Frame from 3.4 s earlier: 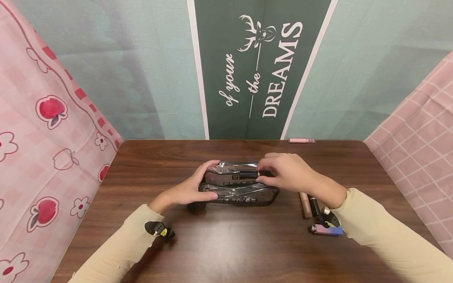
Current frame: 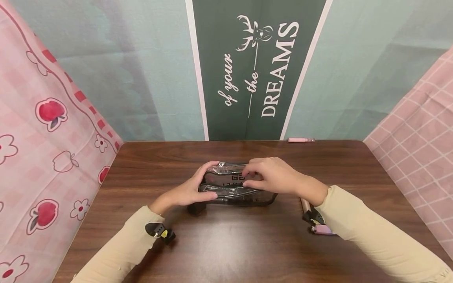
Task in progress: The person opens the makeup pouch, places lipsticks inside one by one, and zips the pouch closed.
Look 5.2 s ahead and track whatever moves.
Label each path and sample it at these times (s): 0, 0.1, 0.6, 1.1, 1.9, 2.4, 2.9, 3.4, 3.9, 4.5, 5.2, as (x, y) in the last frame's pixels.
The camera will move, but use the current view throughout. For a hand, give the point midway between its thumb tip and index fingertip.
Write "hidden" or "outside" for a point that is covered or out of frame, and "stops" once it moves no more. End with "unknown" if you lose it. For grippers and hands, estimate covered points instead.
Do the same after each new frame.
slim rose-gold lipstick: (330, 200) (330, 200) (330, 200) (330, 200) (330, 200) (330, 200) (327, 199) (325, 198) (326, 199) (326, 197) (324, 191)
right hand: (248, 183) (250, 182) (269, 177) (291, 185) (325, 203) (335, 206) unknown

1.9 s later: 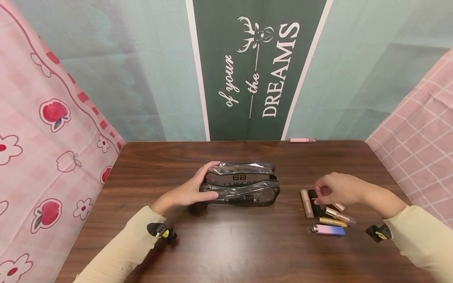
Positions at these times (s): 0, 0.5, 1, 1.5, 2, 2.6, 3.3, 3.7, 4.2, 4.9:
slim rose-gold lipstick: (335, 204) (335, 204) (330, 201) (326, 198) (327, 199) (327, 198) (325, 192) (324, 186) (323, 178) (320, 171)
right hand: (326, 203) (335, 207) unknown

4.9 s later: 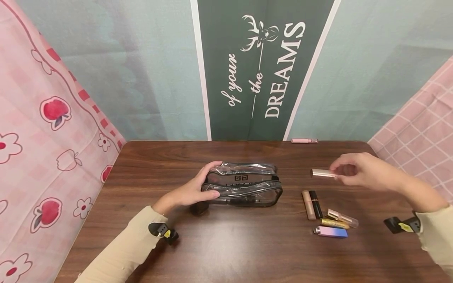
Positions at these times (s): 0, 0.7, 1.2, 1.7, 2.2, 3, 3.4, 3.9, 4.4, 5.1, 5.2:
slim rose-gold lipstick: (326, 174) (311, 170) (297, 167) (281, 168) (263, 170) (242, 172) (242, 172) (242, 173) hidden hidden hidden
right hand: (342, 178) (326, 173) (310, 172) (292, 171) (274, 173) (255, 175) (253, 176) (254, 176) (249, 176) (251, 176) (252, 176)

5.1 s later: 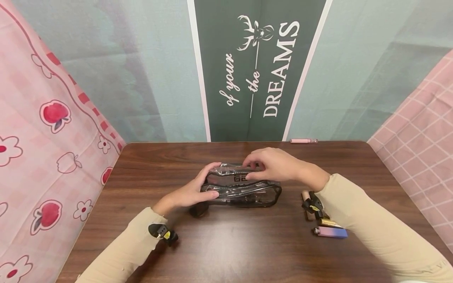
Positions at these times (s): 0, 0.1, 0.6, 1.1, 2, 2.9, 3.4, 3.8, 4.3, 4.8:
clear lip gloss with metallic cap: (342, 216) (342, 216) (342, 216) (342, 216) (342, 216) (343, 215) (339, 210) (330, 200) (329, 200) (329, 190)
right hand: (249, 175) (251, 175) (266, 176) (289, 188) (339, 217) (352, 217) (346, 213) (338, 204) (336, 202) (338, 193)

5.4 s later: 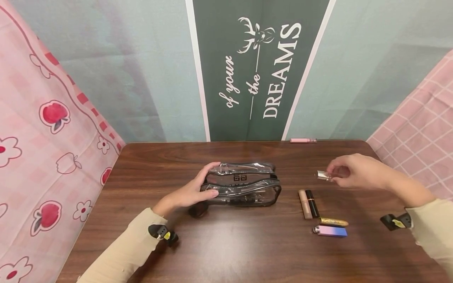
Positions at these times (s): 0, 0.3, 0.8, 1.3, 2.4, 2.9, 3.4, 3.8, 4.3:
clear lip gloss with metallic cap: (330, 177) (330, 172) (324, 167) (306, 165) (253, 172) (239, 174) (236, 176) stops
right hand: (339, 180) (339, 176) (332, 170) (312, 168) (259, 174) (244, 176) (239, 178) stops

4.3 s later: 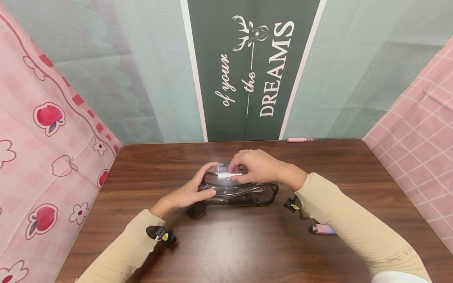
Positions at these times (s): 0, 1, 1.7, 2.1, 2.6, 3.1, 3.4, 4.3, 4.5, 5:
right hand: (236, 178) (236, 175) (240, 177) (248, 178) (260, 181) (280, 191) (291, 195) (334, 218) (338, 220) (338, 223)

